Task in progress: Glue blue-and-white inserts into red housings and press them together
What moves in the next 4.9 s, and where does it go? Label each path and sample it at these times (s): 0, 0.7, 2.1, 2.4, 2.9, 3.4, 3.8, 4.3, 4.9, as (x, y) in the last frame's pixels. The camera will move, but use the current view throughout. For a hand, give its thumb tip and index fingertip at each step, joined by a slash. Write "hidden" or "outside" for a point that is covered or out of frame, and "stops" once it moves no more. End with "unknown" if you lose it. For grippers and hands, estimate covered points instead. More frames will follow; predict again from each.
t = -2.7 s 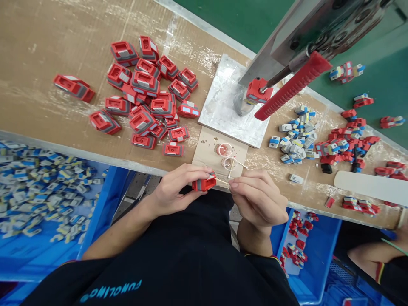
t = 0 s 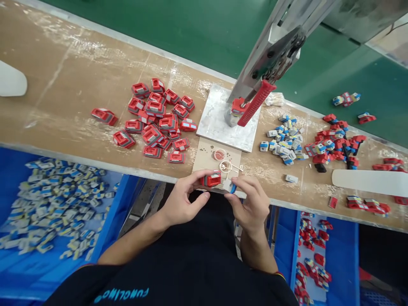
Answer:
red toy housing: (211, 179) (204, 173) (136, 158) (152, 154) (169, 143) (236, 91) (245, 101) (242, 104) (241, 101)
red housing with fitted insert: (240, 107) (240, 107) (240, 107) (240, 107) (292, 96) (333, 29) stops
blue-and-white insert: (237, 190) (215, 183) (145, 171) (161, 166) hidden hidden hidden hidden hidden
red press lever: (256, 103) (256, 103) (325, 79) hidden hidden hidden hidden (284, 106) (279, 107)
left hand: (209, 193)/(217, 173) (216, 196)/(210, 175) (144, 174)/(134, 151) (154, 172)/(145, 151) (165, 146)/(158, 124) (233, 110)/(229, 93) (243, 117)/(240, 103) (242, 118)/(242, 104) (242, 115)/(244, 103)
right hand: (226, 191)/(227, 180) (212, 183)/(216, 181) (328, 137)/(329, 68) unknown

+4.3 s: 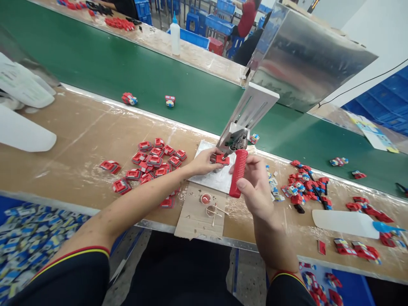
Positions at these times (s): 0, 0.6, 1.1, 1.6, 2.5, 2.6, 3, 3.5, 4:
red toy housing: hidden hidden hidden hidden (168, 189) (168, 204) (180, 219) (186, 227) (186, 228)
thin wooden glue stick: hidden hidden hidden hidden (212, 207) (210, 205) (208, 209) (198, 230) (191, 231)
red press lever: (238, 173) (236, 173) (231, 171) (226, 165) (228, 161) stops
left hand: (224, 167)/(223, 156) (224, 165)/(225, 156) (223, 165)/(223, 157) (223, 166)/(224, 158) (170, 193)/(169, 178) (162, 207)/(165, 196) (187, 230)/(181, 209) (193, 237)/(192, 222) (193, 239)/(193, 222)
right hand: (240, 176)/(246, 161) (231, 179)/(219, 165) (226, 183)/(214, 175) (216, 172)/(219, 173) (213, 211)/(208, 213) (210, 211)/(205, 212) (211, 210)/(207, 212) (207, 230)/(205, 232) (198, 231)/(195, 232)

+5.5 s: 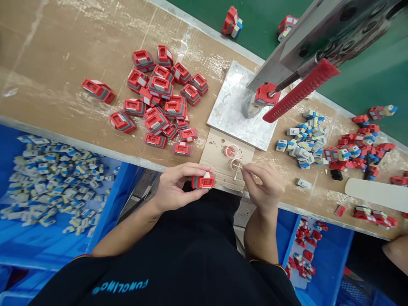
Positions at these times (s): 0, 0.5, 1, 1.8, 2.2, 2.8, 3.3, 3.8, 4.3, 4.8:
red toy housing: (203, 181) (205, 181) (206, 182) (204, 186) (205, 185) (203, 179) (207, 178) (216, 183) (207, 199) (207, 205)
blue-and-white insert: hidden hidden hidden hidden hidden hidden hidden (292, 198) (258, 208) (239, 211)
thin wooden glue stick: (238, 167) (234, 188) (218, 190) (224, 183) (223, 185) (237, 166) hidden hidden hidden hidden
left hand: (209, 190)/(208, 176) (210, 188)/(211, 176) (211, 188)/(213, 179) (211, 188)/(216, 178) (211, 192)/(216, 177) (208, 191)/(205, 176) (209, 186)/(205, 171) (221, 196)/(217, 178) (215, 213)/(216, 191) (216, 219)/(214, 196)
right hand: (244, 165)/(240, 169) (246, 189)/(246, 193) (227, 193)/(225, 196) (232, 185)/(232, 191) (228, 187)/(226, 190) (238, 171)/(237, 167) (284, 153)/(287, 142) (279, 203)/(301, 200) (252, 218)/(267, 202) (236, 225)/(243, 203)

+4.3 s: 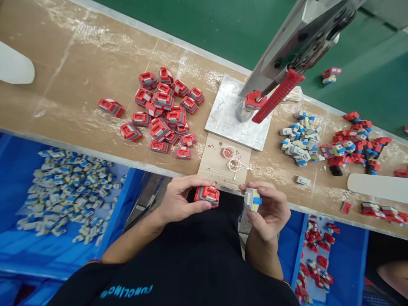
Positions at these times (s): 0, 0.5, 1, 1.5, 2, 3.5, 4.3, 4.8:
red toy housing: (207, 196) (207, 200) (206, 203) (213, 192) (209, 194) (209, 178) (173, 150) (163, 151)
blue-and-white insert: (252, 200) (236, 204) (238, 200) (237, 190) (225, 191) (220, 179) (164, 161) (155, 160)
left hand: (214, 207)/(214, 187) (216, 213)/(213, 193) (215, 214)/(211, 196) (221, 205)/(217, 185) (208, 195)/(220, 184) (212, 191)/(204, 183) (168, 162)/(164, 143) (148, 160)/(157, 144)
right hand: (248, 210)/(259, 192) (234, 217)/(239, 196) (235, 212)/(237, 191) (235, 199)/(236, 184) (225, 202)/(223, 185) (220, 183)/(215, 184) (276, 125)/(276, 118) unknown

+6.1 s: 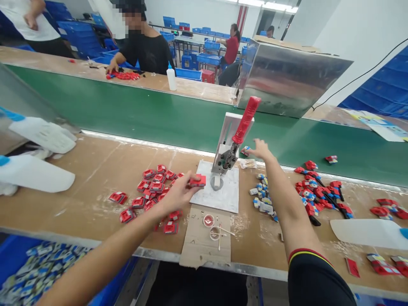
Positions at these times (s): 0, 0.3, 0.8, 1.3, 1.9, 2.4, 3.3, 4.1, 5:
red toy housing: (246, 151) (250, 161) stops
red toy housing: (197, 180) (214, 171) (218, 176) stops
red toy housing: (166, 197) (166, 197) (166, 197) (166, 197) (166, 197) (166, 197) (166, 197) (166, 200) (181, 246)
red press lever: (247, 120) (247, 120) (247, 120) (233, 189) (233, 192) (226, 193) (225, 179) stops
left hand: (203, 187)/(199, 184) (216, 178)/(216, 167) (218, 183)/(219, 175) (219, 182)/(220, 176) (220, 182)/(220, 175) (220, 183)/(219, 177) (215, 184)/(220, 176) (168, 204)/(170, 196) (189, 253)/(185, 240)
right hand: (246, 140)/(251, 139) (299, 120)/(295, 110) (276, 201)/(244, 177) (223, 206)/(237, 197) (224, 209)/(239, 214) (220, 212)/(230, 213) (213, 189)/(227, 193) (224, 234)/(226, 233) (214, 233)/(213, 237)

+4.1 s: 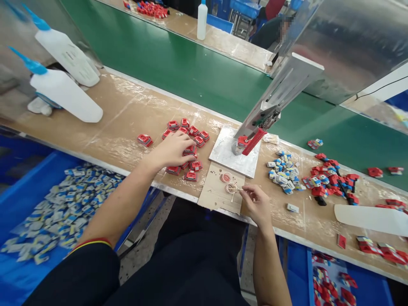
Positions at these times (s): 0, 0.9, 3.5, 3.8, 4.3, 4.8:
red toy housing: (189, 150) (205, 188) hidden (208, 197) (208, 194) (210, 192)
thin wooden glue stick: (235, 189) (231, 186) hidden (223, 193) (240, 189) (238, 185)
left hand: (191, 155)/(193, 149) (211, 194)/(207, 184) unknown
right hand: (240, 189)/(240, 190) (232, 186)/(231, 188) (221, 197)/(223, 200) (229, 195)/(227, 198) (242, 190)/(244, 192) (240, 186)/(240, 189)

